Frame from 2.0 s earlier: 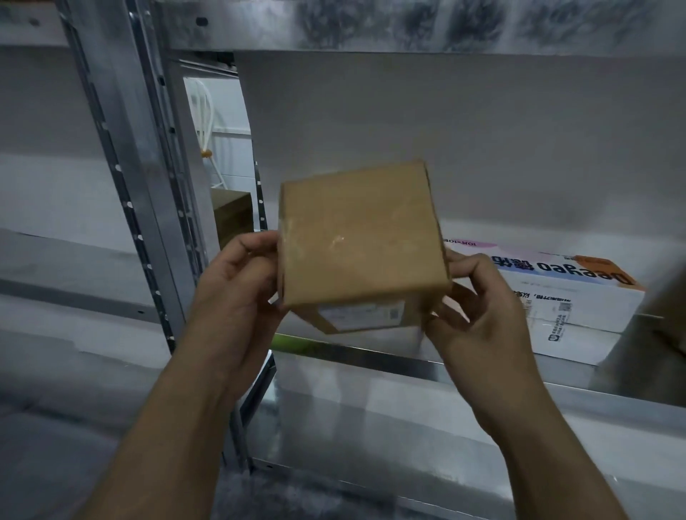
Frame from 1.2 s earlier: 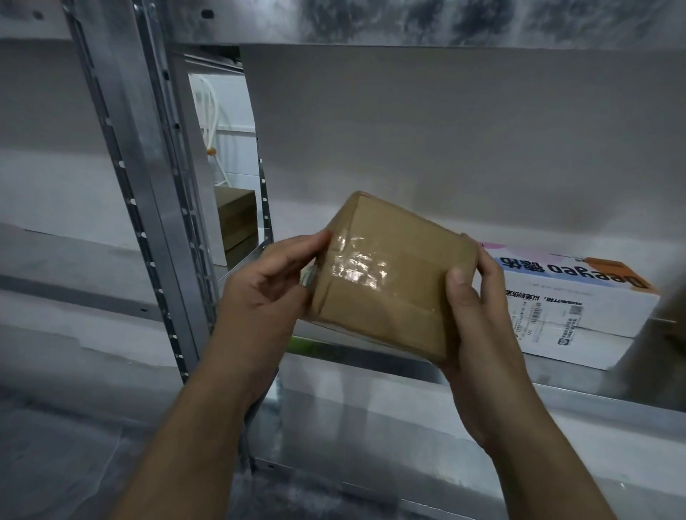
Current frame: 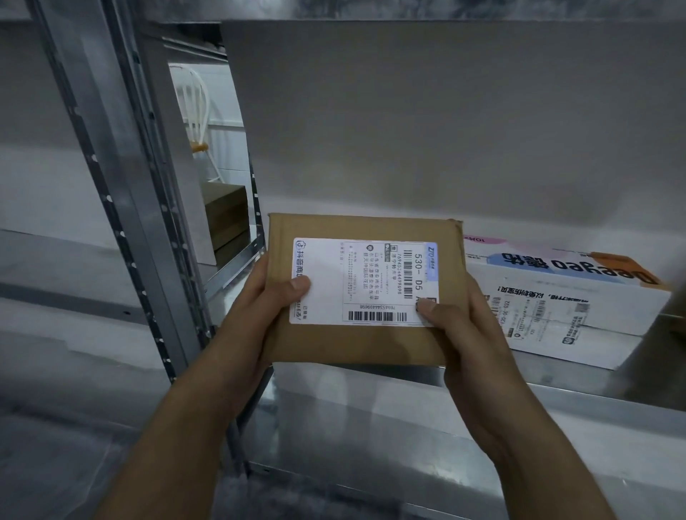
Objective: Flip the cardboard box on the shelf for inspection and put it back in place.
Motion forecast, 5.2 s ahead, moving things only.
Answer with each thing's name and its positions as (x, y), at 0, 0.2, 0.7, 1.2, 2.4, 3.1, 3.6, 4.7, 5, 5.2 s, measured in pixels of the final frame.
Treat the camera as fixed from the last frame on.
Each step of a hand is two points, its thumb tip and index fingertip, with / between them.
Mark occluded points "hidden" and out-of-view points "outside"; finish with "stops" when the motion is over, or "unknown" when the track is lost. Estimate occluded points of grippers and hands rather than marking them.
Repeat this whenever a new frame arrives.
small brown cardboard box with white and blue label: (366, 289) (368, 290) (364, 286) (354, 292) (374, 299) (370, 281) (381, 298) (382, 284) (385, 293) (389, 292)
left hand: (330, 299)/(302, 269) (305, 291)/(305, 257) (300, 280)/(305, 251) (236, 240)/(293, 239) (325, 289)/(318, 262) (293, 267)/(289, 233) (335, 299)/(307, 254) (322, 327)/(300, 233) (347, 311)/(298, 239) (351, 302)/(300, 236)
right hand: (419, 303)/(430, 258) (421, 307)/(430, 263) (413, 300)/(416, 264) (401, 322)/(419, 270) (422, 299)/(418, 294) (405, 317)/(430, 268) (411, 308)/(434, 270) (426, 316)/(452, 255) (411, 315)/(460, 253) (417, 311)/(461, 253)

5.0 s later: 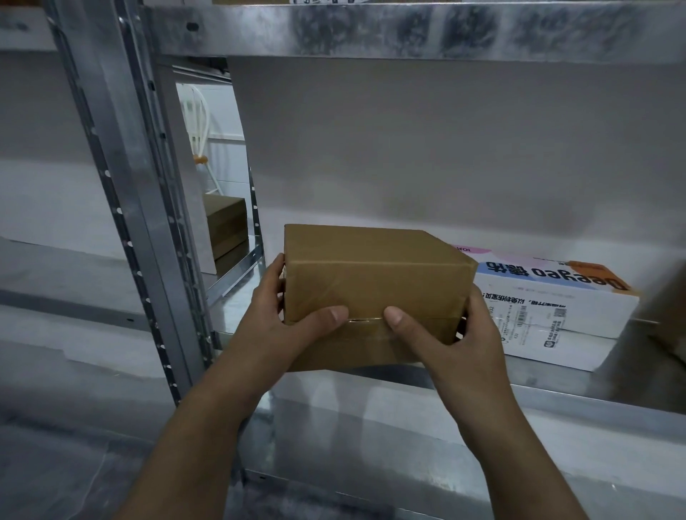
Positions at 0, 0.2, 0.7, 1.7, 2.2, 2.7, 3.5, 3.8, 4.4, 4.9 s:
small brown cardboard box with white and blue label: (375, 297) (379, 296) (362, 289) (363, 310) (366, 283) (351, 288) (355, 265) (345, 286) (333, 282) (320, 281)
left hand: (341, 313)/(296, 249) (344, 304)/(298, 246) (293, 280)/(289, 256) (340, 316)/(305, 244) (320, 282)/(307, 231) (324, 290)/(301, 262) (290, 252)/(278, 241) (261, 250)/(253, 239) (251, 224)/(283, 236) (256, 226)/(258, 239)
right hand: (398, 315)/(443, 261) (403, 312)/(445, 261) (428, 294)/(451, 260) (371, 325)/(401, 279) (385, 349)/(411, 274) (405, 295)/(401, 302) (382, 328)/(402, 263) (408, 329)/(396, 277) (396, 234)/(386, 252) (361, 250)/(364, 261)

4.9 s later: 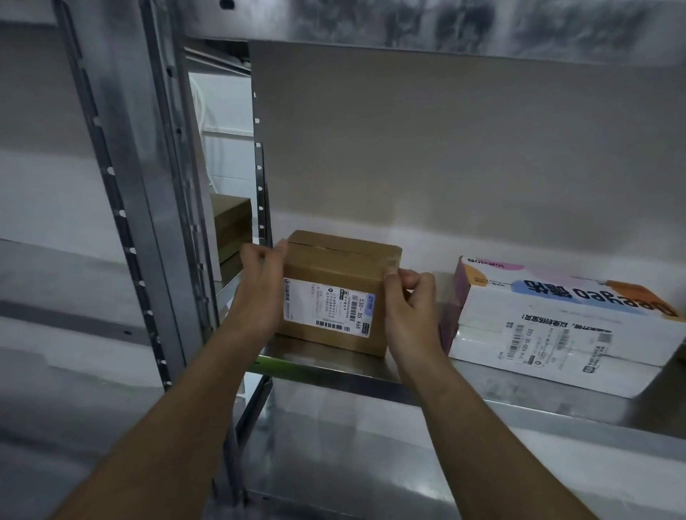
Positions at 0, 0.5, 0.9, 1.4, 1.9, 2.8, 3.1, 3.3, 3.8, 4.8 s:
small brown cardboard box with white and blue label: (337, 293) (339, 291) (321, 289) stops
white and pink Deeyeo wipes box: (564, 325) (564, 325) (564, 325) (635, 324) outside (676, 330) (666, 348) (661, 332) (660, 329) (654, 325)
left hand: (276, 235)/(276, 249) (313, 219)/(297, 204) (478, 233)/(469, 225) (524, 285)/(520, 268) (547, 280)/(553, 261) (532, 299)/(495, 283) (523, 291)/(503, 276) (509, 273)/(524, 294) (492, 284)/(520, 292) (520, 295)/(509, 282)
right hand: (391, 265)/(394, 277) (416, 248)/(425, 246) (650, 255)/(647, 229) outside/(676, 302) outside outside outside outside outside outside

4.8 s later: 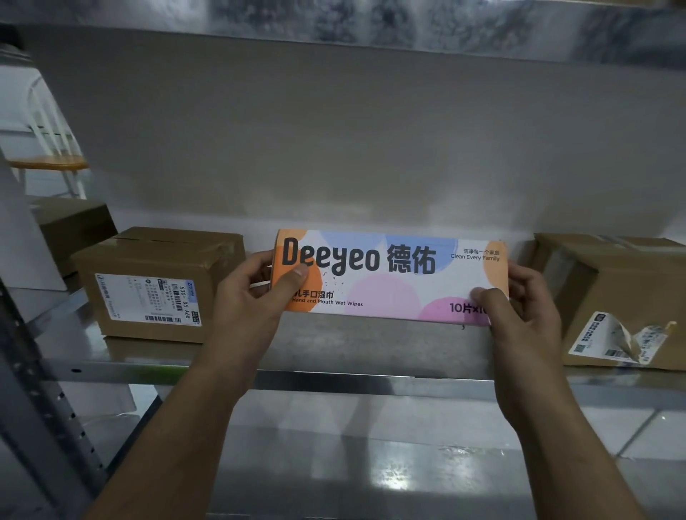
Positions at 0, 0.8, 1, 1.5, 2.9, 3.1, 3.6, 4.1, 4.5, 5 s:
white and pink Deeyeo wipes box: (390, 277) (373, 288) (392, 305) (378, 309) (392, 271) (392, 276) (375, 301) (376, 300) (378, 294) (391, 308)
left hand: (299, 264)/(298, 254) (312, 268)/(329, 267) (317, 266)/(344, 266) (292, 251)/(320, 258) (320, 290)/(262, 230) (326, 312)/(282, 254) (313, 297)/(295, 269) (311, 296)/(300, 270) (276, 251)/(296, 257) (312, 306)/(298, 271)
right hand: (479, 286)/(494, 261) (452, 278)/(468, 251) (436, 290)/(423, 280) (445, 265)/(424, 271) (411, 326)/(426, 279) (429, 318)/(430, 280) (463, 310)/(456, 295) (453, 306)/(451, 297) (456, 299)/(453, 285) (459, 309)/(454, 310)

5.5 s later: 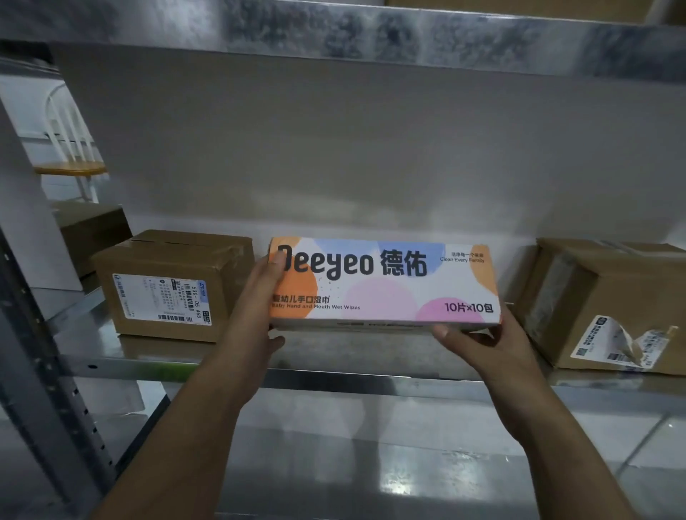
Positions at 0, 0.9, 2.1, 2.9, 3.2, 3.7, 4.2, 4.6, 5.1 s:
white and pink Deeyeo wipes box: (384, 282) (382, 298) (393, 316) (377, 308) (383, 309) (379, 290) (371, 257) (382, 285) (395, 310)
left hand: (285, 255)/(300, 259) (326, 285)/(302, 255) (336, 311)/(302, 268) (361, 309)/(340, 247) (355, 312)/(344, 260) (356, 368)/(337, 244) (297, 233)/(322, 237) (359, 305)/(333, 229) (329, 254)/(354, 263)
right hand: (439, 329)/(451, 298) (435, 309)/(444, 300) (445, 312)/(453, 305) (436, 273)/(394, 277) (414, 308)/(405, 279) (410, 310)/(431, 267) (406, 320)/(422, 283) (418, 296)/(411, 249) (430, 312)/(423, 270)

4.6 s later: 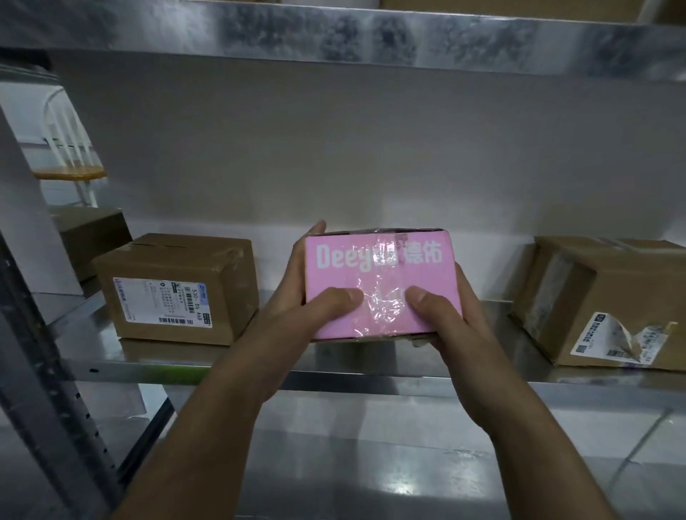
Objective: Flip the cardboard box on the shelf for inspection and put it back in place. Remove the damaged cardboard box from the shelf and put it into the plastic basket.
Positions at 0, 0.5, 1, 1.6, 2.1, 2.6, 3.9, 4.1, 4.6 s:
white and pink Deeyeo wipes box: (382, 285) (395, 311) (415, 326) (390, 296) (383, 297) (382, 295) (430, 296) stops
brown cardboard box with torn label: (602, 302) (602, 302) (602, 302) (602, 302) (602, 302) (602, 302) (602, 302) (606, 302) (620, 296)
left hand: (358, 306)/(332, 231) (328, 255)/(353, 264) (333, 291)/(297, 267) (311, 296)/(295, 290) (303, 308)/(309, 275) (314, 313)/(300, 268) (622, 290)/(585, 241) (597, 289)/(583, 269) (593, 274)/(614, 255)
right hand: (417, 296)/(410, 250) (429, 311)/(422, 270) (520, 322)/(470, 272) (506, 275)/(459, 280) (467, 303)/(461, 276) (451, 319)/(451, 280) outside outside outside

